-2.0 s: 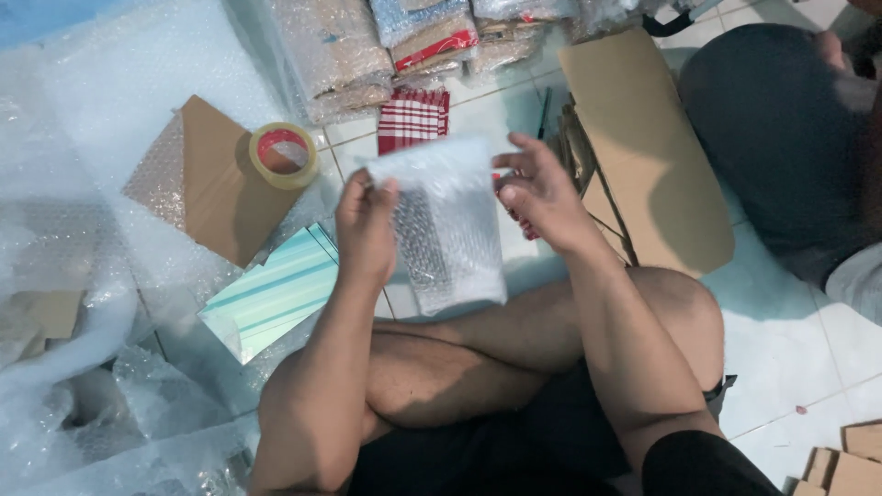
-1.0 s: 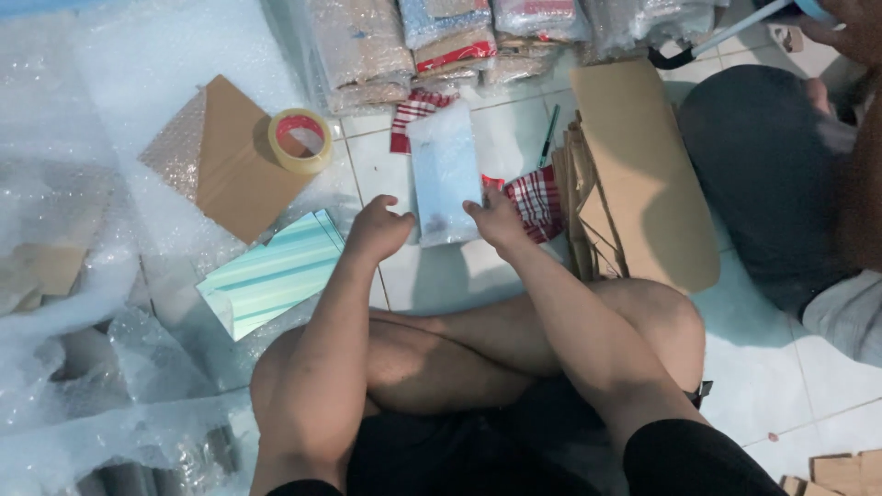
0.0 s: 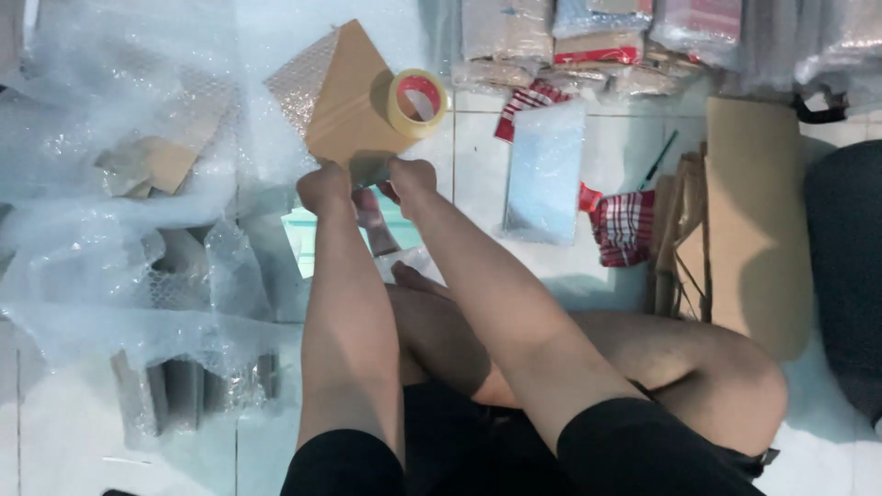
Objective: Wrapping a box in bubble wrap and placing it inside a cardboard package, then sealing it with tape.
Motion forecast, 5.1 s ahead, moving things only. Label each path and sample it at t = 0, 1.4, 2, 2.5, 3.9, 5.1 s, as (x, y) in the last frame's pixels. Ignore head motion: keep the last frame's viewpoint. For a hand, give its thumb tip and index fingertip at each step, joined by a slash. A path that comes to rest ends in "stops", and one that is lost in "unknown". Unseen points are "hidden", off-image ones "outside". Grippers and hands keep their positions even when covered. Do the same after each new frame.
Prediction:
bubble-wrapped blue box: (543, 172) (543, 172) (543, 172) (543, 172) (628, 133) (527, 178)
creased cardboard sheet with orange print: (347, 103) (499, 144) (434, 76) (433, 84) (506, 146) (542, 193)
red tape dispenser: (590, 198) (591, 191) (578, 195) (608, 169) hidden (635, 158)
left hand: (328, 160)/(332, 175) (433, 153)/(436, 135) (379, 124)/(360, 93) (387, 111)/(362, 108) (445, 138)/(419, 135) (488, 172)/(452, 163)
right hand: (390, 159)/(397, 166) (585, 194)/(594, 202) (579, 203)/(581, 179) (611, 182)/(635, 175) (651, 184)/(659, 170) (547, 242)/(553, 216)

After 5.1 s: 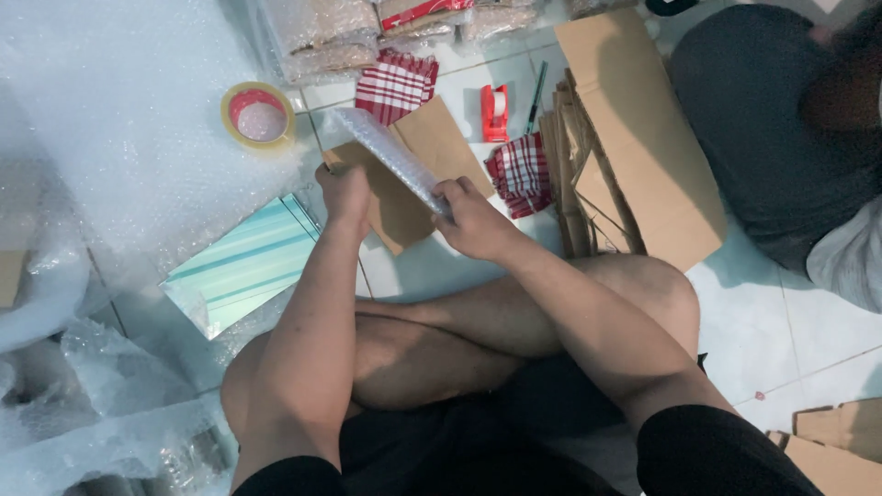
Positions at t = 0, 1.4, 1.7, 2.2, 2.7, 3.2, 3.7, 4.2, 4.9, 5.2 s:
bubble-wrapped blue box: (394, 163) (418, 168) (428, 162) (425, 161) (424, 159) (423, 158) (410, 173) (406, 162) (442, 124) (452, 120)
creased cardboard sheet with orange print: (409, 175) (396, 180) (398, 177) (396, 180) (392, 190) (410, 183) (396, 183) (403, 177) (424, 125) (434, 116)
left hand: (362, 164)/(326, 164) (340, 170)/(328, 154) (344, 169)/(330, 155) (343, 164)/(326, 153) (358, 168)/(337, 150) (416, 159)/(388, 164) (411, 164)/(380, 157) (421, 190)/(412, 156) (398, 173)/(388, 144) (429, 214)/(395, 133)
right hand: (438, 221)/(438, 192) (435, 248)/(463, 175) (420, 234)/(462, 179) (416, 227)/(460, 178) (421, 222)/(446, 172) (440, 213)/(439, 180) (441, 192)/(432, 162) (447, 191)/(446, 182) (503, 139)/(478, 113) (470, 148)/(467, 140)

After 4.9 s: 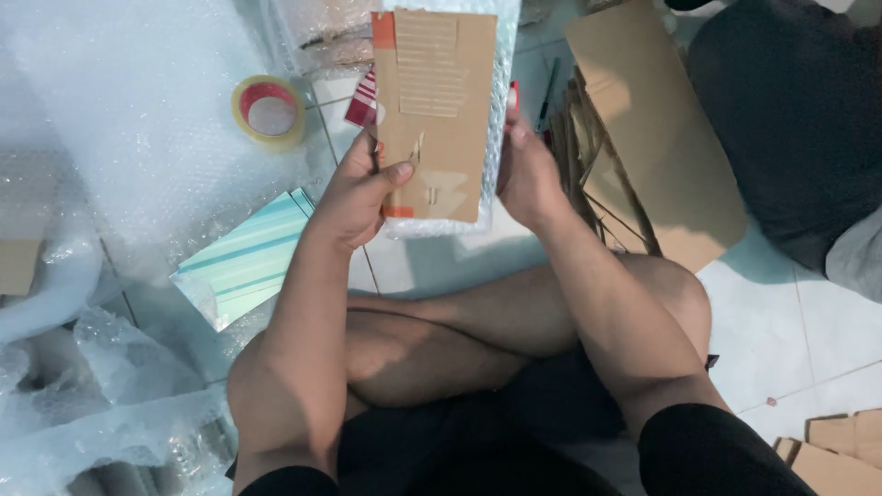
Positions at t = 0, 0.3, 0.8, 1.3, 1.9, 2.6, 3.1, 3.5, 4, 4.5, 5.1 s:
bubble-wrapped blue box: (448, 117) (458, 113) (476, 105) (466, 101) (463, 101) (417, 135) (407, 170) (412, 181) (416, 188) (434, 202) (435, 192)
creased cardboard sheet with orange print: (434, 117) (444, 108) (459, 99) (453, 97) (449, 106) (416, 158) (415, 193) (412, 196) (415, 200) (421, 200) (422, 189)
left hand: (408, 167)/(398, 137) (438, 207)/(405, 126) (437, 206)/(421, 150) (441, 219)/(415, 144) (436, 216)/(431, 183) (356, 141)/(336, 97) (356, 128)/(344, 108) (329, 135)/(346, 128) (339, 158)/(348, 142) (353, 184)/(370, 142) (383, 176)/(371, 162)
right hand: (514, 131)/(489, 105) (481, 140)/(479, 132) (489, 117)/(489, 124) (497, 113)/(494, 121) (487, 123)/(486, 132) (457, 180)/(460, 173) (425, 187)/(439, 176) (432, 183)/(434, 186) (432, 186)/(433, 191) (434, 182)/(442, 188) (435, 174)/(444, 172)

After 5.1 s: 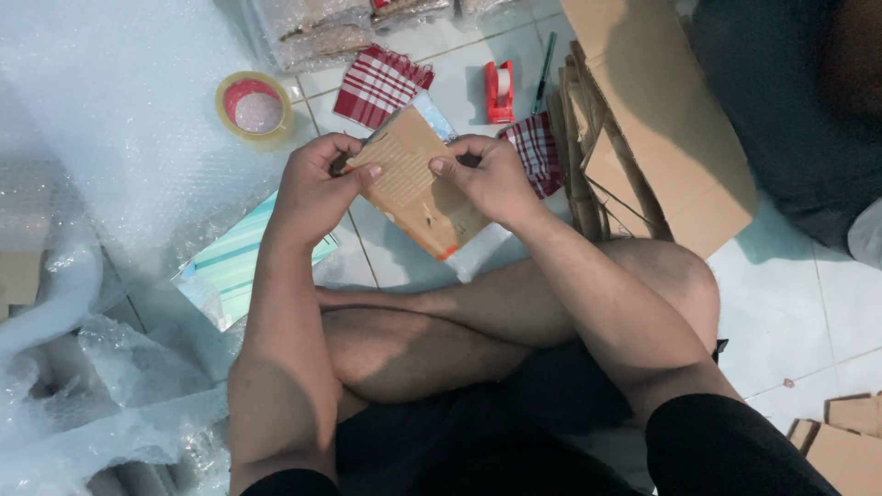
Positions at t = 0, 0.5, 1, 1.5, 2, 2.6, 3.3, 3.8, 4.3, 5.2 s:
bubble-wrapped blue box: (431, 186) (404, 188) (407, 197) (410, 198) (379, 161) (369, 144) (365, 124) (338, 125) (336, 111) (346, 100)
creased cardboard sheet with orange print: (418, 183) (397, 188) (401, 193) (406, 191) (361, 160) (374, 174) (377, 170) (336, 149) (326, 143) (311, 157)
left hand: (378, 172)/(365, 158) (383, 165)/(353, 127) (389, 164)/(374, 131) (379, 143)/(368, 127) (273, 118)/(278, 92) (312, 126)/(319, 120) (323, 123)/(327, 120) (227, 119)/(274, 89) (206, 137)/(253, 96) (211, 127)/(238, 96)
right hand: (430, 167)/(440, 165) (434, 184)/(429, 161) (434, 185)/(426, 153) (436, 176)/(429, 149) (445, 175)/(425, 178) (448, 163)/(426, 147) (454, 153)/(432, 138) (415, 235)/(470, 111) (412, 231)/(473, 119) (431, 207)/(472, 100)

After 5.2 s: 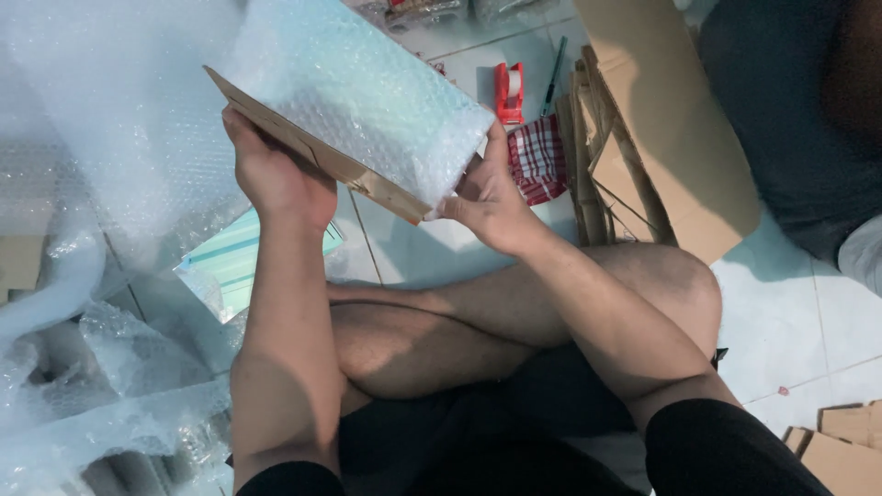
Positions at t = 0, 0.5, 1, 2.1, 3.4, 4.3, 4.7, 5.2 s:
bubble-wrapped blue box: (358, 96) (358, 90) (350, 81) (352, 82) (346, 76) (350, 89) (347, 100) (350, 101)
creased cardboard sheet with orange print: (321, 152) (345, 162) (358, 143) (348, 142) (346, 143) (347, 154) (342, 151) (358, 152)
left hand: (222, 118)/(250, 89) (261, 129)/(270, 88) (265, 118)/(246, 108) (238, 126)/(250, 132) (232, 129)/(215, 114) (246, 138)/(248, 113) (243, 146)/(265, 119) (251, 136)/(279, 120)
right hand: (438, 206)/(483, 101) (434, 187)/(488, 112) (435, 202)/(487, 118) (447, 205)/(465, 135) (454, 189)/(456, 178) (437, 197)/(457, 188) (451, 199)/(432, 190) (426, 198)/(458, 136)

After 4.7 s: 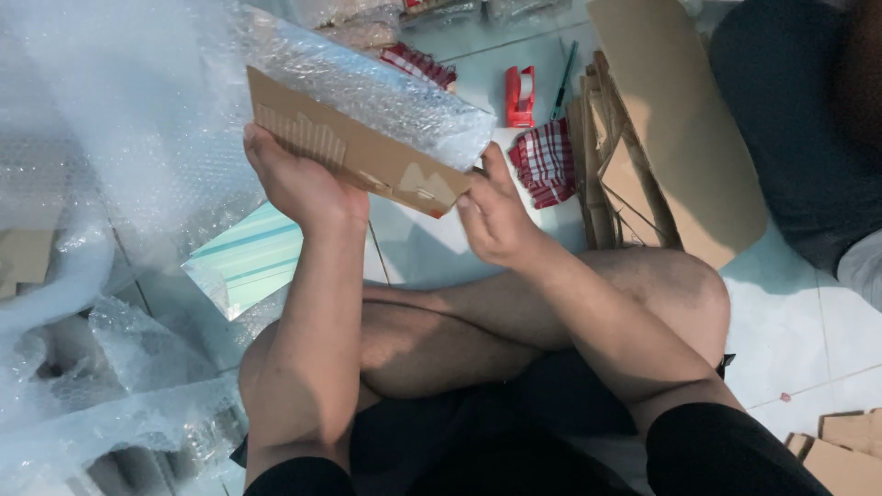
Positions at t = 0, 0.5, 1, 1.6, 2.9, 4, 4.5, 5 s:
bubble-wrapped blue box: (361, 96) (363, 98) (364, 131) (361, 135) (401, 86) (372, 111) (380, 123) (437, 186)
creased cardboard sheet with orange print: (354, 147) (371, 149) (406, 118) (399, 126) (414, 124) (385, 140) (393, 146) (450, 197)
left hand: (255, 140)/(278, 114) (264, 130)/(291, 115) (254, 121)/(317, 75) (344, 131)/(338, 119) (362, 119)/(290, 109) (341, 125)/(331, 120) (370, 135)/(349, 129) (393, 180)/(368, 182)
right hand: (462, 199)/(443, 189) (437, 197)/(472, 136) (468, 180)/(462, 173) (443, 200)/(428, 208) (499, 146)/(502, 128) (443, 194)/(486, 131) (462, 162)/(481, 145) (491, 179)/(500, 161)

